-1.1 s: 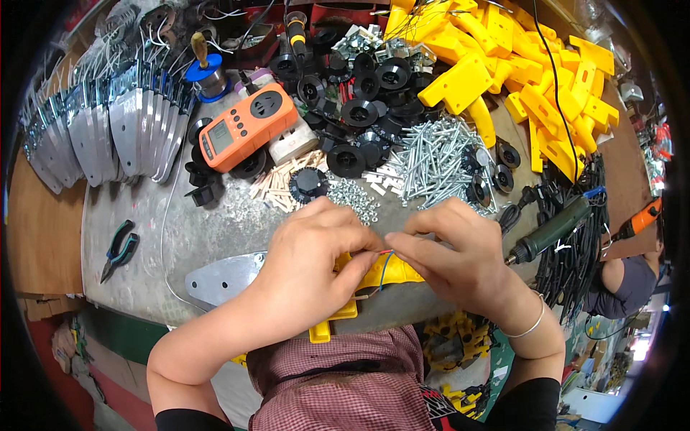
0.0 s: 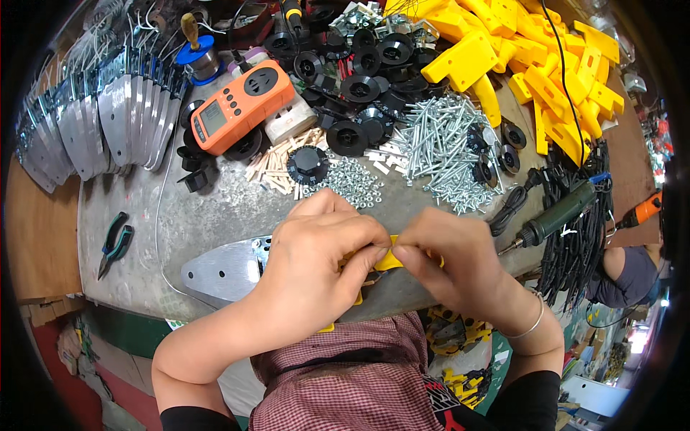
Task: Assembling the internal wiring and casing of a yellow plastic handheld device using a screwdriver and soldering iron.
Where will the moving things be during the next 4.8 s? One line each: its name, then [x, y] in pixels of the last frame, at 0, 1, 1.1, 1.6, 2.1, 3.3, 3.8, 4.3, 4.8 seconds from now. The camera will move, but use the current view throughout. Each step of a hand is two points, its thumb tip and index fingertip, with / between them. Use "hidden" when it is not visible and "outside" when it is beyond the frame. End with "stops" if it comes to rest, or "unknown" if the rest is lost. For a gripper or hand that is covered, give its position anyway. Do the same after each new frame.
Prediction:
black and yellow soldering iron: [294, 24] [294, 24] [294, 24] [294, 24] [294, 24] [553, 242] [541, 240] [536, 238] [564, 218]
thin silver solder wire: [157, 221] [157, 221] [157, 221] [157, 221] [140, 237] [197, 215] [205, 215] [206, 211] [171, 218]
left hand: [374, 254]/[379, 247] [376, 256]/[383, 249] [375, 256]/[382, 248] [378, 279]/[380, 252] [185, 316]/[183, 303] [338, 269]/[356, 262] [353, 266]/[366, 257] [350, 270]/[364, 258] [309, 265]/[341, 251]
right hand: [395, 258]/[408, 250] [400, 269]/[404, 253] [403, 277]/[405, 264] [451, 230]/[452, 251] [441, 122]/[450, 140] [607, 202]/[582, 172] [592, 210]/[563, 161] [579, 198]/[559, 175] [612, 170]/[577, 153]

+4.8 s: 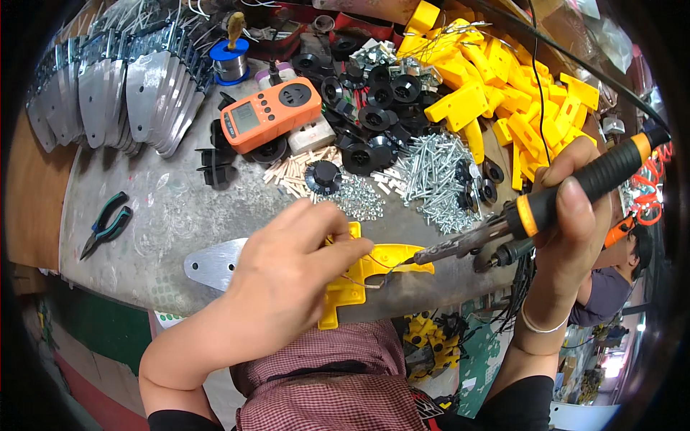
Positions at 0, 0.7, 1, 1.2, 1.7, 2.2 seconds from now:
black and yellow soldering iron: [537, 211] [473, 193] [469, 196] [468, 197] [466, 196] [476, 199]
thin silver solder wire: [219, 194] [225, 191] [224, 187] [224, 187] [225, 187] [206, 203]
left hand: [331, 259]/[366, 246] [326, 248]/[358, 219] [325, 248]/[362, 220] [324, 246]/[362, 220] [325, 248]/[362, 218] [289, 255]/[322, 224]
right hand: [566, 180]/[546, 177] [492, 159]/[481, 168] [487, 167]/[480, 171] [484, 169]/[478, 172] [483, 170]/[478, 172] [489, 171]/[482, 172]

